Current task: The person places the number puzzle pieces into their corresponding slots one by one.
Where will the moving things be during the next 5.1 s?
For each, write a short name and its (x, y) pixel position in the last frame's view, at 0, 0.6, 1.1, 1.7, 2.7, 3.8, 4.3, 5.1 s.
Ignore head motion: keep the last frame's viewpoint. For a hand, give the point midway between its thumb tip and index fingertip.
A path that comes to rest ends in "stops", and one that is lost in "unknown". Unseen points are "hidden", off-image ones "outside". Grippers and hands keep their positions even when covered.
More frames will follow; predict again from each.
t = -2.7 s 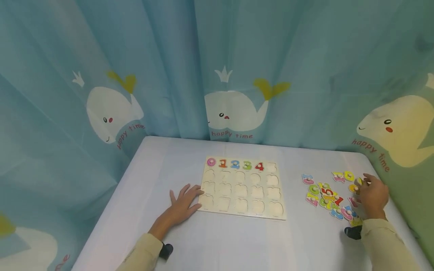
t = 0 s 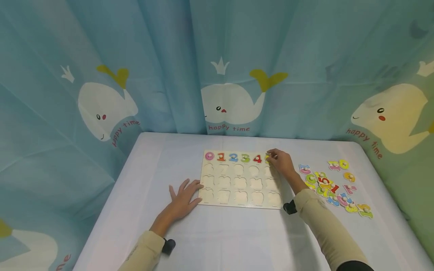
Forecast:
orange number 6 puzzle piece: (349, 177) (349, 177) (349, 177) (349, 177) (349, 177) (347, 177) (343, 176) (336, 172)
right hand: (269, 155) (268, 156) (271, 154) (291, 157) (359, 176) (357, 176) (352, 174) (344, 170)

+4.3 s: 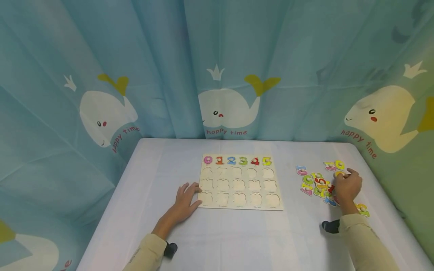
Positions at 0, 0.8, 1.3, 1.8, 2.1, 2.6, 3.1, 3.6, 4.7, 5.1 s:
orange number 6 puzzle piece: (338, 175) (331, 172) (323, 171) (318, 168) (312, 166) (290, 163) (271, 164) (250, 169) (220, 177) (213, 174)
right hand: (348, 173) (340, 169) (330, 168) (325, 163) (317, 161) (292, 158) (273, 158) (251, 163) (218, 173) (211, 170)

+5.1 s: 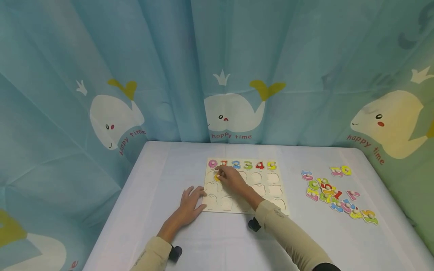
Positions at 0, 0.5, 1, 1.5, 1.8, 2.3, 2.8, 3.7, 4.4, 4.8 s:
right hand: (216, 173) (209, 173) (210, 172) (210, 172) (212, 171) (226, 167) (242, 167) (282, 168) (340, 175) (360, 193)

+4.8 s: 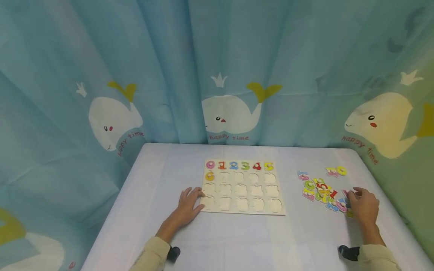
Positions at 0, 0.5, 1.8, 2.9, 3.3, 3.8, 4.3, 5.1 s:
pink number 7 puzzle piece: (347, 193) (347, 193) (346, 192) (344, 193) (346, 184) (317, 178) (297, 178) (278, 179)
right hand: (355, 192) (352, 191) (348, 190) (347, 190) (351, 179) (322, 172) (299, 173) (280, 174)

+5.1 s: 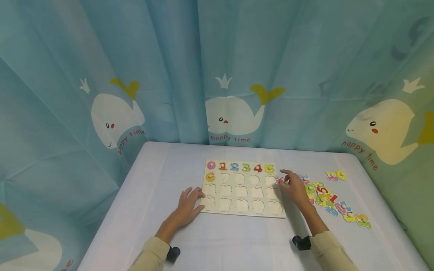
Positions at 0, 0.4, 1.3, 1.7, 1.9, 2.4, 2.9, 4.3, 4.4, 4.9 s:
pink number 7 puzzle piece: (279, 181) (268, 180) (249, 180) (238, 181) (234, 181) (228, 178) stops
right hand: (281, 176) (269, 175) (249, 175) (238, 176) (234, 177) (228, 174) (223, 171) (226, 168) (228, 167) (240, 168)

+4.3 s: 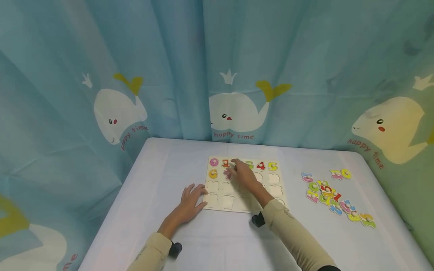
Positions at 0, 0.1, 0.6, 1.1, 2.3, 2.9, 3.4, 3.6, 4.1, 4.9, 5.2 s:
right hand: (229, 165) (231, 165) (243, 165) (254, 166) (299, 165) (329, 170) (341, 176) (340, 180) (343, 182) stops

